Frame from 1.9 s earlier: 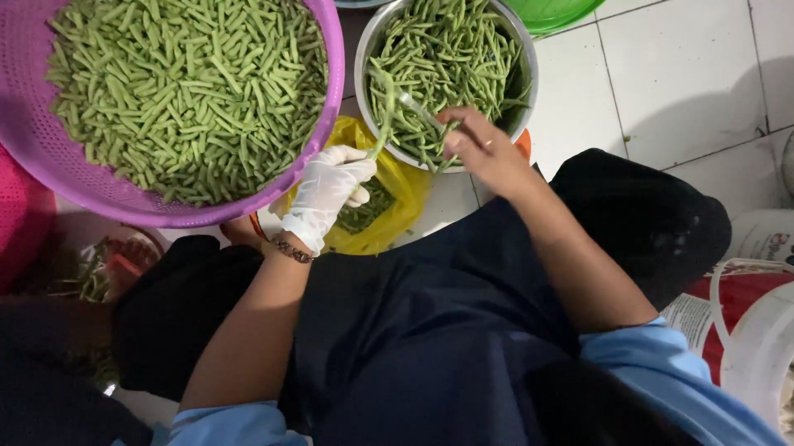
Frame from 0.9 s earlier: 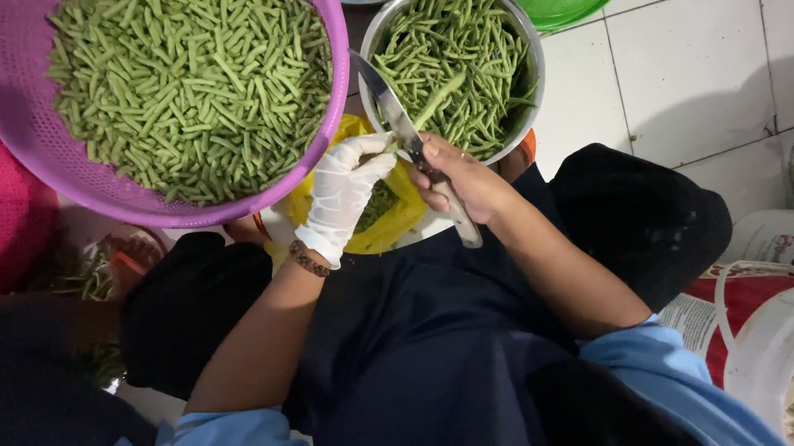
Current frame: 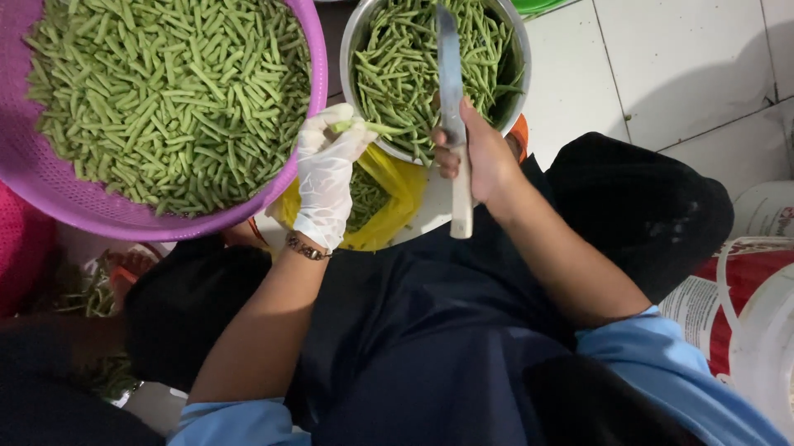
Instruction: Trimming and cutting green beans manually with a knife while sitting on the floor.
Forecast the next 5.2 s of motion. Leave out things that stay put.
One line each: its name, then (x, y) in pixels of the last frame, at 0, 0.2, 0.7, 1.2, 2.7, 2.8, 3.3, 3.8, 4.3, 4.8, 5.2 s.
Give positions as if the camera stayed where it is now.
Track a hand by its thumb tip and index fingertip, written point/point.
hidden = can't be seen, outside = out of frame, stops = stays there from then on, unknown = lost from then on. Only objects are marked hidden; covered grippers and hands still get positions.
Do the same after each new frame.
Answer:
kitchen knife with pale handle: (455, 124) (407, 127) (415, 126) (403, 136) (401, 150) (391, 146) (406, 129) (407, 147) (406, 132) (391, 139) (365, 136)
green bean: (367, 128) (357, 131) (384, 145) hidden hidden hidden hidden hidden hidden hidden hidden
green bean: hidden hidden hidden hidden (361, 129) (358, 132) (369, 143) (344, 140) (350, 136) (349, 144) (365, 142)
left hand: (365, 123)/(345, 113) (369, 127)/(352, 120) (374, 141)/(372, 127) (171, 131)/(122, 119) (372, 147)/(368, 130) (372, 143)/(362, 128) (377, 161)/(368, 144) (360, 146)/(343, 125) (363, 148)/(346, 129) (366, 147)/(345, 128) (360, 144)/(354, 130)
right hand: (464, 97)/(435, 109) (424, 141)/(403, 113) (442, 101)/(407, 169) (401, 139)/(397, 137) (379, 161)/(390, 181) (405, 141)/(389, 146) (423, 136)/(413, 126) (426, 126)/(389, 126) (423, 125)/(395, 112) (405, 133)/(387, 103) (384, 151)/(369, 116)

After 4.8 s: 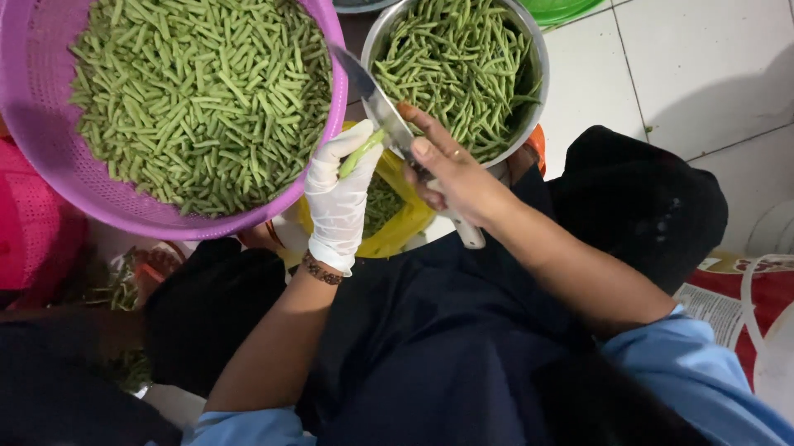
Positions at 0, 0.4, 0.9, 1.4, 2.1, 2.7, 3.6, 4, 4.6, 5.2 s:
kitchen knife with pale handle: (404, 142) (379, 139) (403, 159) (422, 117) (398, 148) (484, 96) (473, 96) (468, 96) (386, 154) (453, 91)
green bean: (363, 149) (380, 147) (400, 146) (401, 162) (386, 156) hidden hidden hidden hidden hidden
green bean: hidden hidden hidden hidden hidden hidden hidden (431, 116) (390, 189) (380, 146)
left hand: (381, 151)/(360, 133) (374, 148)/(369, 135) (378, 167)/(382, 158) (412, 173)/(406, 155) (397, 162)/(382, 152) (236, 130)/(147, 94) (292, 139)/(256, 89) (391, 149)/(393, 132) (397, 165)/(397, 153) (392, 156)/(376, 138)
right hand: (417, 136)/(401, 108) (397, 154)/(383, 121) (413, 178)/(400, 122) (453, 109)/(411, 142) (418, 155)/(400, 136) (487, 66)/(473, 47) (436, 116)/(441, 115) (446, 140)/(445, 130) (404, 169)/(379, 117) (465, 102)/(445, 69)

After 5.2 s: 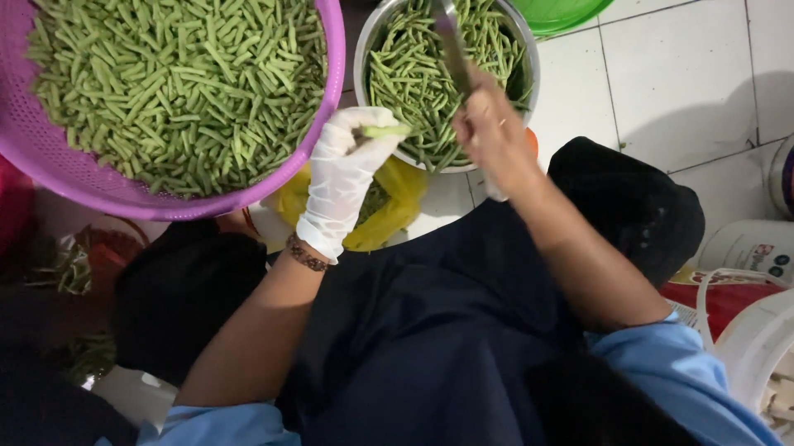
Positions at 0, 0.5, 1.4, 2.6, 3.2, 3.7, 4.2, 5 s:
kitchen knife with pale handle: (464, 82) (418, 103) (503, 67) (412, 136) (463, 97) (433, 107) (437, 111) (465, 86)
green bean: hidden hidden hidden (392, 175) (424, 142) (383, 114) (414, 120) (428, 130)
left hand: (397, 141)/(383, 121) (408, 146)/(391, 124) (301, 118)/(256, 43) (401, 156)/(396, 136) (424, 156)/(432, 128) (393, 113)/(377, 107) (403, 134)/(404, 119) (401, 149)/(413, 136)
right hand: (478, 93)/(456, 59) (447, 114)/(406, 122) (481, 53)/(486, 57) (431, 153)/(410, 97) (486, 70)/(443, 105) (453, 115)/(427, 91) (454, 119)/(432, 83) (489, 62)/(445, 104)

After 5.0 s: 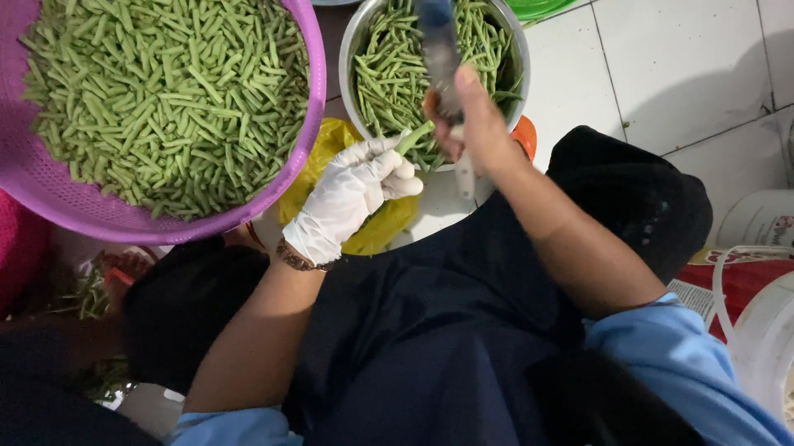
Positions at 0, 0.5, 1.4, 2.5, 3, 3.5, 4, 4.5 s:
kitchen knife with pale handle: (447, 92) (395, 120) (511, 48) (461, 110) (395, 142) (449, 75) (375, 153) (349, 69)
green bean: hidden hidden hidden (421, 149) (386, 157) (394, 143) (380, 139) (311, 140)
left hand: (386, 160)/(398, 145) (381, 151)/(389, 134) (283, 140)/(250, 90) (416, 171)/(405, 144) (385, 171)/(388, 163) (383, 171)/(383, 155) (373, 166)/(382, 151) (315, 145)/(306, 122)
right hand: (467, 66)/(428, 110) (415, 137)/(403, 105) (505, 54)/(506, 63) (440, 143)/(445, 132) (404, 155)/(391, 109) (452, 76)/(445, 27) (390, 163)/(373, 108) (309, 11)/(329, 85)

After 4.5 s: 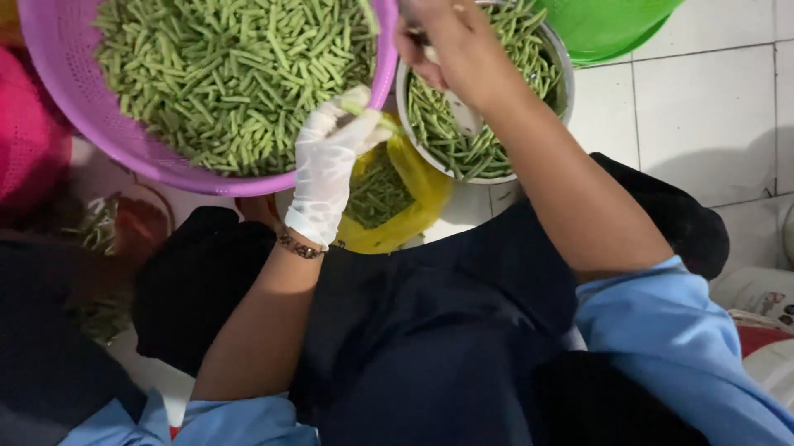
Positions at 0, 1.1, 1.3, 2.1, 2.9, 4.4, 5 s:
kitchen knife with pale handle: (428, 50) (520, 118) (521, 126) hidden (444, 139) (417, 142) (422, 156)
green bean: hidden hidden hidden hidden (411, 141) (338, 107) (350, 102)
left hand: (368, 120)/(363, 98) (303, 99)/(264, 44) (317, 97)/(290, 41) (172, 40)/outside (408, 120)/(402, 101) (363, 121)/(352, 118) (331, 117)/(318, 101)
right hand: outside/(402, 63) (504, 112)/(500, 112) (513, 132)/(514, 133) (503, 114)/(512, 106) (421, 138)/(418, 151) (416, 159)/(419, 111) (433, 164)/(420, 113)

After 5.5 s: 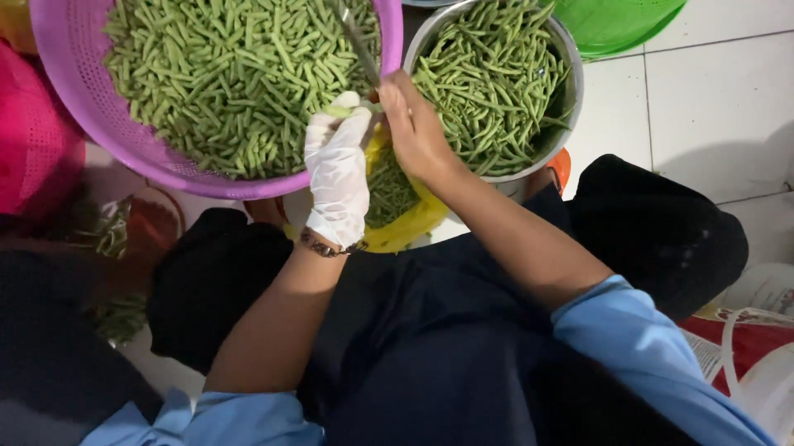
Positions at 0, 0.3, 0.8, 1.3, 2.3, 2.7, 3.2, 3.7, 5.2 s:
kitchen knife with pale handle: (375, 79) (373, 42) (498, 98) (517, 77) (421, 140) (439, 151) (408, 132) (435, 137) (528, 104)
green bean: hidden hidden hidden hidden (393, 192) (365, 128) (361, 132) (361, 121) hidden
left hand: (359, 119)/(351, 100) (258, 84)/(161, 67) (329, 105)/(302, 60) (363, 105)/(349, 61) (405, 147)/(396, 138) (375, 126)/(362, 110) (370, 130)/(346, 116) (363, 134)/(342, 122) (366, 121)/(349, 68)
right hand: (384, 92)/(375, 89) (363, 38)/(364, 6) (498, 109)/(501, 102) (503, 93)/(509, 89) (417, 157)/(410, 112) (458, 134)/(416, 150) (412, 134)/(400, 119) (446, 149)/(430, 111) (516, 117)/(526, 116)

